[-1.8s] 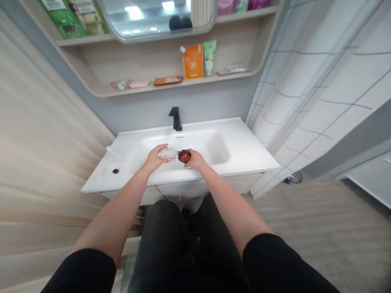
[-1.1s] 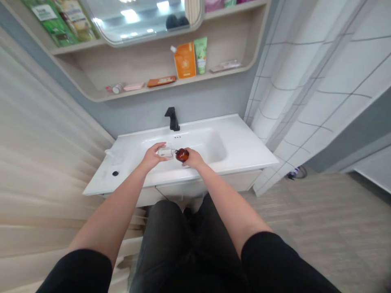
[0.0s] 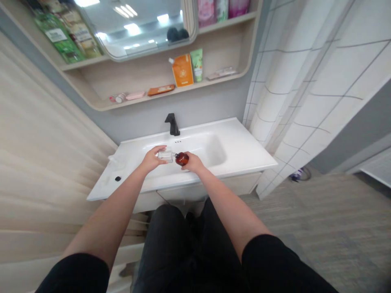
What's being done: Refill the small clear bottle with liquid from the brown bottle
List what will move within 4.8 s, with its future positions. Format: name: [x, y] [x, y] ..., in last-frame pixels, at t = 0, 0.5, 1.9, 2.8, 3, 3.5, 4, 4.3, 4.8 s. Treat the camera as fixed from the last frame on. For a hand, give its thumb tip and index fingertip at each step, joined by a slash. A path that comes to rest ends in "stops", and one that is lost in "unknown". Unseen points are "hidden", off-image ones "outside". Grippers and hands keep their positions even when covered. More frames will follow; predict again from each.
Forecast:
small clear bottle: [166, 156] [165, 155] [167, 151] [170, 147] [170, 145] [173, 143] [176, 142] stops
left hand: [169, 162]/[166, 147] [169, 161]/[167, 145] [170, 156]/[171, 141] [171, 153]/[174, 138] [171, 152]/[176, 137] [171, 150]/[179, 135] [172, 148]/[183, 135] [172, 147]/[184, 136] unknown

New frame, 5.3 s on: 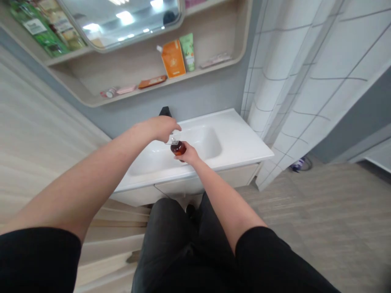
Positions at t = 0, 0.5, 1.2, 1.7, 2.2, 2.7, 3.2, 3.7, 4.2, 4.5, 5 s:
brown bottle: [178, 149] [179, 149] [180, 150] [193, 145] [215, 140] [237, 135] stops
small clear bottle: [173, 137] [171, 136] [157, 156] [158, 156] [159, 156] [159, 156] [160, 155] [169, 158] [174, 154] [175, 154] [172, 156]
left hand: [169, 140]/[182, 132] [167, 143]/[177, 131] [162, 162]/[155, 154] [164, 162]/[157, 157] [163, 161]/[157, 156] [163, 161]/[158, 155] [164, 161]/[159, 153] [172, 164]/[170, 153] [95, 177]/[88, 179] [107, 179]/[94, 183] [117, 169]/[110, 169]
right hand: [174, 158]/[178, 144] [174, 159]/[178, 145] [175, 157]/[180, 144] [187, 149]/[195, 139] unknown

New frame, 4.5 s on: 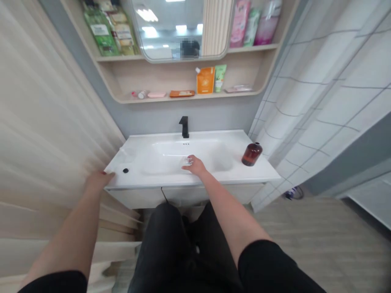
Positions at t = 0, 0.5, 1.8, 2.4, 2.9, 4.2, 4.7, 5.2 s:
small clear bottle: [188, 161] [184, 163] [187, 163] [186, 163] [185, 162] [116, 174] [115, 171] [114, 169]
white pump head: hidden [128, 161] [180, 158] [180, 159] [179, 159] [100, 170] [103, 167] [106, 164]
left hand: [116, 174]/[103, 176] [134, 166]/[127, 165] [182, 161]/[180, 155] [184, 163]/[179, 153] [183, 162]/[179, 153] [105, 173]/[94, 171] unknown

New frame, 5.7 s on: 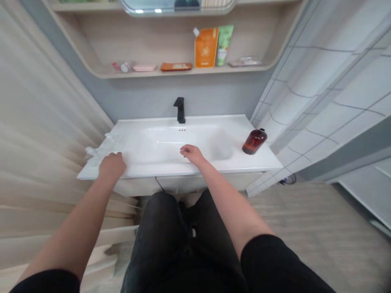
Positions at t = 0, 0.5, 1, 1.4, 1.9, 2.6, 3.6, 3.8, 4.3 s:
brown bottle: [255, 142] [255, 142] [255, 142] [255, 142] [228, 140] [186, 149] [189, 149] stops
black bottle cap: [145, 158] [171, 156] [173, 156] [173, 156] [173, 157] [173, 136] [187, 139] stops
left hand: [120, 164]/[120, 159] [170, 159]/[171, 155] [177, 157]/[176, 156] [177, 157]/[175, 155] [178, 158]/[176, 157] [177, 139]/[176, 133] [185, 140]/[191, 133] [185, 141]/[191, 130] [191, 141]/[189, 131]
right hand: [180, 152]/[180, 151] [181, 152]/[180, 151] [209, 155]/[212, 149] [253, 145]/[282, 136] [220, 144]/[230, 135] [180, 158]/[186, 145] stops

